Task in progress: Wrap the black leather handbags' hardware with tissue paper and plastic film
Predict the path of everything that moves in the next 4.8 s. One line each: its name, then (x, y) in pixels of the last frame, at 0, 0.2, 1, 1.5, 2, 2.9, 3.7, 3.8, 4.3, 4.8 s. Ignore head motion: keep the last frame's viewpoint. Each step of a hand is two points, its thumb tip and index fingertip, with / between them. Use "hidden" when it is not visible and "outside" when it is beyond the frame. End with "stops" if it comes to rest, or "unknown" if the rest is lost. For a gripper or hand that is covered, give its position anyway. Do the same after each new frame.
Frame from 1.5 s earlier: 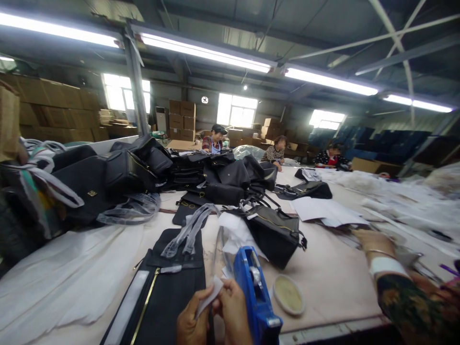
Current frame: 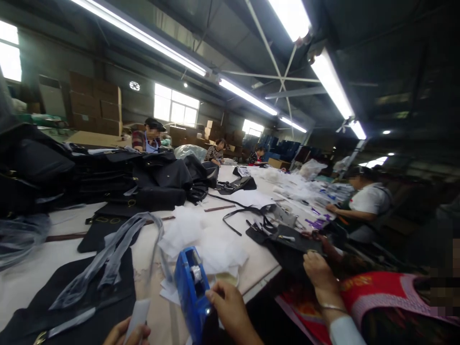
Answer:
strap wrapped in white tissue and film: (136, 332) (135, 333) (134, 336) (133, 339) (132, 338) (123, 343) (132, 317) (132, 322) (137, 319) (130, 333)
piece of clear tape: (206, 287) (205, 288) (212, 309) (213, 311) (214, 324) (134, 318) hidden hidden hidden hidden
right hand: (211, 293)/(212, 300) (212, 294)/(214, 300) (214, 309)/(219, 320) (213, 314)/(220, 326) (219, 311)/(227, 316) (148, 316)/(136, 319) (141, 310)/(145, 295) (131, 317)/(131, 309) (141, 299)/(132, 298) (188, 243)/(186, 241)

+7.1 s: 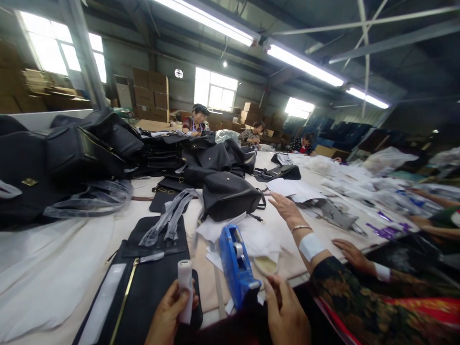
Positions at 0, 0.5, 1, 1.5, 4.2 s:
strap wrapped in white tissue and film: (185, 287) (188, 286) (187, 286) (188, 286) (181, 228)
piece of clear tape: hidden (253, 268) (256, 291) (193, 308) hidden
left hand: (191, 289)/(191, 282) (197, 291)/(193, 293) (195, 289)/(193, 292) (193, 289)/(195, 291) (160, 216)/(168, 213)
right hand: (265, 289)/(264, 283) (258, 271)/(259, 282) (258, 295)/(261, 310) (204, 311)/(200, 324) (184, 227)/(186, 226)

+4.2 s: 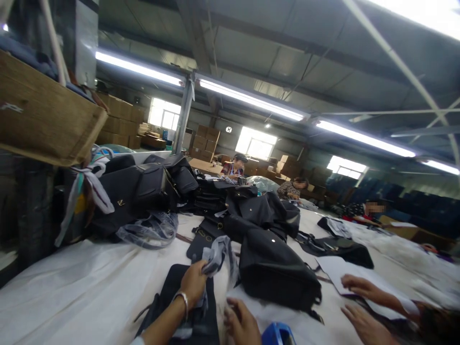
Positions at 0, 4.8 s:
black leather handbag with gold zipper: (180, 307) (179, 317)
right hand: (229, 305)/(228, 301) (211, 287)/(215, 281)

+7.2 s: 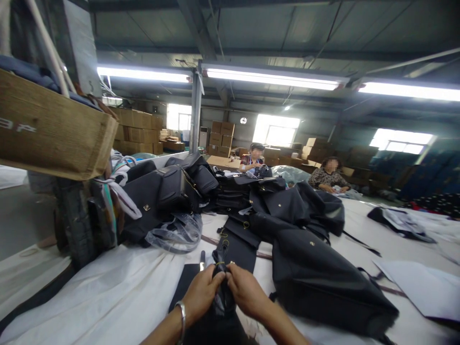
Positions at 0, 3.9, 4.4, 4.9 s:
black leather handbag with gold zipper: (212, 316) hidden (212, 289) (215, 321)

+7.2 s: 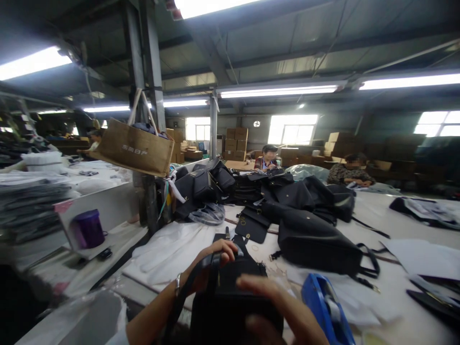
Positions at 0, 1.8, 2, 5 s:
black leather handbag with gold zipper: (231, 302) (241, 310) (239, 316) (245, 304)
right hand: (258, 302)/(258, 260) (254, 317)/(245, 316) (254, 314)/(247, 312) (357, 298)/(347, 291)

